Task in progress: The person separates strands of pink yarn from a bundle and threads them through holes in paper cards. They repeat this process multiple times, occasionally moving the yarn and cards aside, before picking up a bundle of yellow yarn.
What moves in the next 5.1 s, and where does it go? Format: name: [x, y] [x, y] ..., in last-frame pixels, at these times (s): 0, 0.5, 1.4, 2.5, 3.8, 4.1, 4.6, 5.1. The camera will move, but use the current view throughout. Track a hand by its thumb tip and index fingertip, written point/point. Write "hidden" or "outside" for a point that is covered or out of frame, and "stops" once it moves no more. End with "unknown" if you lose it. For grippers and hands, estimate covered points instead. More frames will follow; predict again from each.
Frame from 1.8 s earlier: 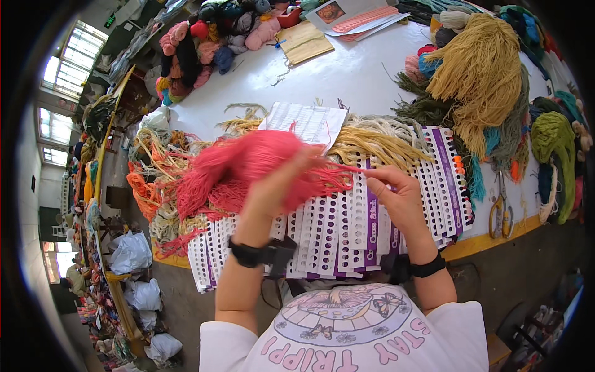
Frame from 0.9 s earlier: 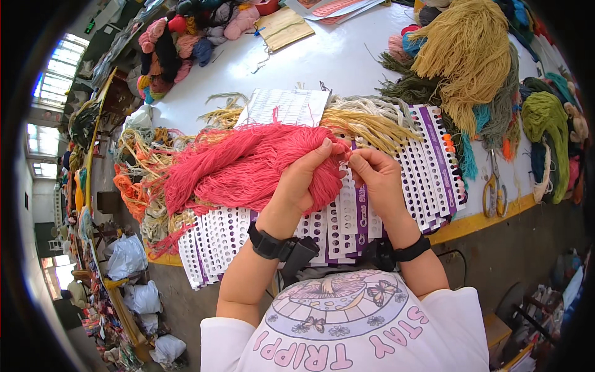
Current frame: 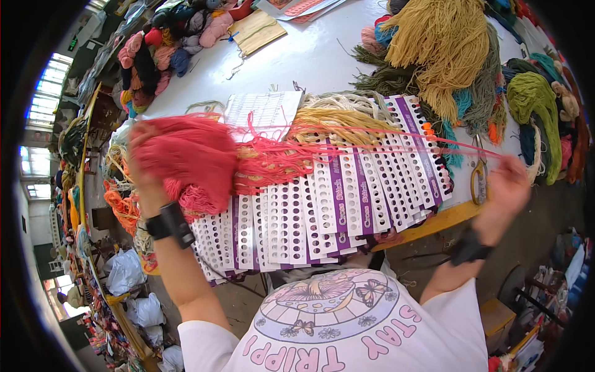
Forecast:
large pink yarn bundle: [186, 160] [271, 162] [268, 164] [211, 154] [269, 160] [269, 159] [270, 160] [260, 153]
pink yarn strands: [409, 141] [436, 160] [432, 160] [296, 147] hidden hidden hidden hidden
left hand: [130, 137]/[134, 124] [367, 149]/[368, 156] [358, 155]/[359, 160] [180, 128]/[182, 129] [344, 135]/[362, 140] [346, 136]/[362, 140] [348, 140]/[360, 140] [287, 107]/[306, 115]
right hand: [521, 168]/[520, 168] [380, 151]/[368, 152] [374, 151]/[376, 149] [372, 147]/[374, 145] [355, 154]/[352, 152] [355, 152]/[353, 152] [353, 154]/[351, 154] [414, 137]/[407, 132]

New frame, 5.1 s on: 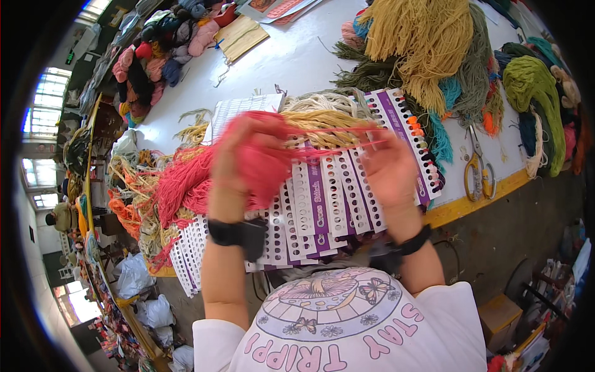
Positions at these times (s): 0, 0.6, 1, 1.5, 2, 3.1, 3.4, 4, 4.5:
large pink yarn bundle: [228, 166] [252, 165] [254, 164] [252, 163] [249, 163] [241, 160] stops
pink yarn strands: [330, 141] [423, 152] [424, 151] [423, 148] [421, 149] hidden hidden hidden hidden
left hand: [249, 118]/[270, 123] [354, 152]/[356, 155] [351, 153]/[350, 157] [342, 147]/[345, 153] [325, 135]/[330, 137] [303, 116]/[331, 120] [326, 125]/[350, 130] [327, 128]/[341, 129] [304, 121]/[317, 125]
right hand: [388, 132]/[379, 127] [363, 150]/[349, 147] [363, 151]/[363, 151] [358, 146]/[359, 143] [358, 148]/[360, 146] [331, 148]/[326, 143] [342, 143]/[335, 142] [346, 142]/[341, 142] [372, 133]/[366, 133]

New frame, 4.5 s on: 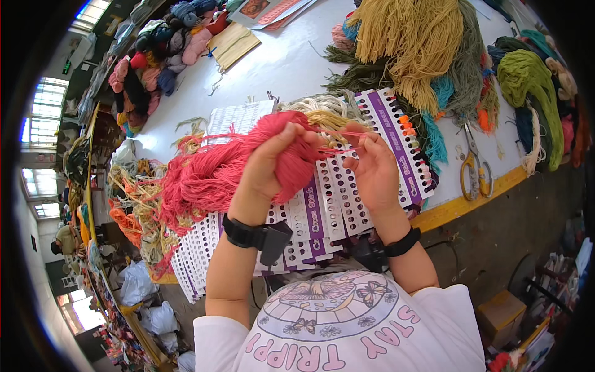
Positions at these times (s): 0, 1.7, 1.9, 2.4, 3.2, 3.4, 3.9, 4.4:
large pink yarn bundle: [237, 167] [256, 160] [257, 158] [259, 158] [216, 147] [221, 160] [247, 161] [248, 160]
pink yarn strands: [339, 141] [425, 156] [425, 156] [426, 157] [291, 142] [297, 138] hidden hidden
left hand: [295, 128]/[309, 131] [347, 147]/[346, 151] [346, 146]/[346, 151] [348, 147]/[348, 148] [187, 124]/[191, 125] [228, 118]/[244, 117] [311, 122]/[338, 130] [328, 133]/[339, 133]
right hand: [363, 137]/[358, 137] [362, 142]/[361, 142] [363, 143]/[363, 140] [356, 150]/[358, 145] [359, 138]/[360, 137] [359, 142]/[361, 138] [350, 144]/[344, 141] [340, 148]/[338, 144]

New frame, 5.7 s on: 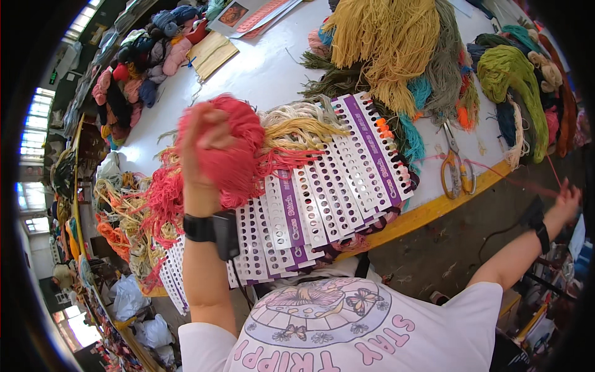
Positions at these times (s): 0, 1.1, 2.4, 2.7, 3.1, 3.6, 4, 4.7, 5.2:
large pink yarn bundle: [218, 153] [240, 162] [235, 163] [225, 157] [203, 161] [200, 176] [216, 173] [222, 170] [197, 170]
pink yarn strands: [511, 179] [410, 145] [406, 151] [299, 139] [254, 135] hidden hidden hidden hidden
left hand: [197, 112]/[216, 102] [325, 143]/[327, 149] [310, 137]/[316, 138] [248, 123]/[253, 126] [157, 126]/[159, 120] [257, 130]/[291, 133] [289, 135]/[317, 133] [295, 132]/[319, 135] [181, 123]/[188, 125]
right hand: [556, 162]/[558, 154] [341, 135]/[341, 133] [336, 137]/[343, 145] [339, 135]/[341, 135] [324, 152]/[335, 131] [298, 156]/[293, 153] [322, 143]/[316, 146] [316, 146]/[313, 148] [505, 142]/[501, 141]

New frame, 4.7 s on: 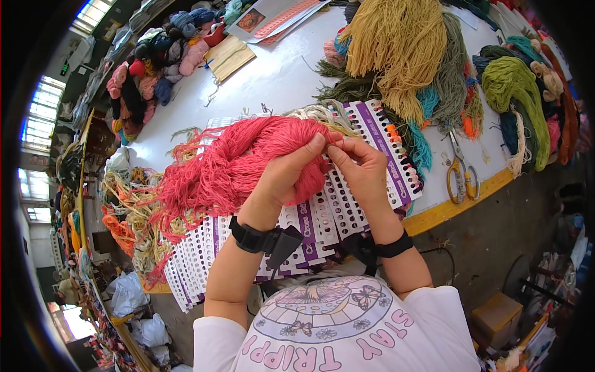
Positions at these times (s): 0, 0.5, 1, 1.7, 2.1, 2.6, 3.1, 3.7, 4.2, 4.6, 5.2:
large pink yarn bundle: [244, 163] [220, 160] [254, 160] [254, 161] [251, 159] [207, 157] [240, 160] [243, 159] stops
pink yarn strands: hidden hidden [424, 152] [422, 151] [420, 150] [292, 135] hidden hidden hidden hidden hidden
left hand: [316, 131]/[338, 136] [207, 114]/[215, 116] [343, 141]/[344, 144] [349, 139]/[350, 139] [339, 130]/[348, 128] [169, 127]/[178, 124] [311, 124]/[334, 127] [320, 126]/[337, 127] [319, 126]/[339, 129] [310, 121]/[333, 126] [310, 124]/[326, 132]
right hand: [334, 146]/[331, 148] [508, 149]/[505, 148] [356, 139]/[355, 137] [354, 140]/[354, 134] [358, 134]/[364, 143] [357, 136]/[362, 130] [328, 141]/[323, 139] [335, 137]/[330, 139] [331, 137]/[328, 133] [330, 141]/[331, 138] [340, 137]/[338, 136]

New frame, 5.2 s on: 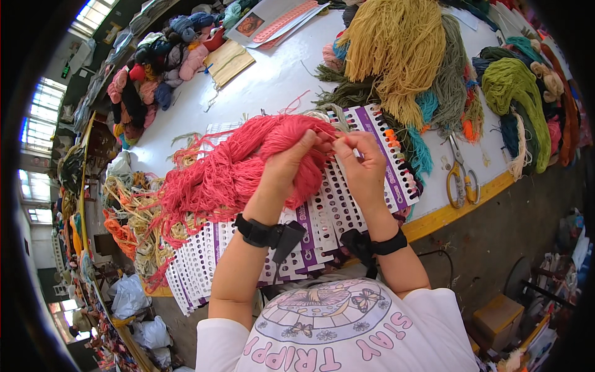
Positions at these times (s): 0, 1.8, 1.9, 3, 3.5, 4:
large pink yarn bundle: [244, 163] [261, 152] [260, 153] [259, 156] [172, 139] [69, 184]
pink yarn strands: hidden [434, 179] [434, 179] [429, 171] [274, 133] [288, 136]
left hand: [309, 131]/[325, 138] [357, 149]/[357, 149] [358, 148]/[359, 148] [367, 146]/[370, 146] [117, 118]/[122, 114] [79, 123]/[88, 92]
right hand: [339, 144]/[337, 143] [374, 139]/[376, 139] [374, 140]/[376, 140] [374, 140]/[375, 144] [371, 140]/[377, 134] [378, 152]/[380, 139]

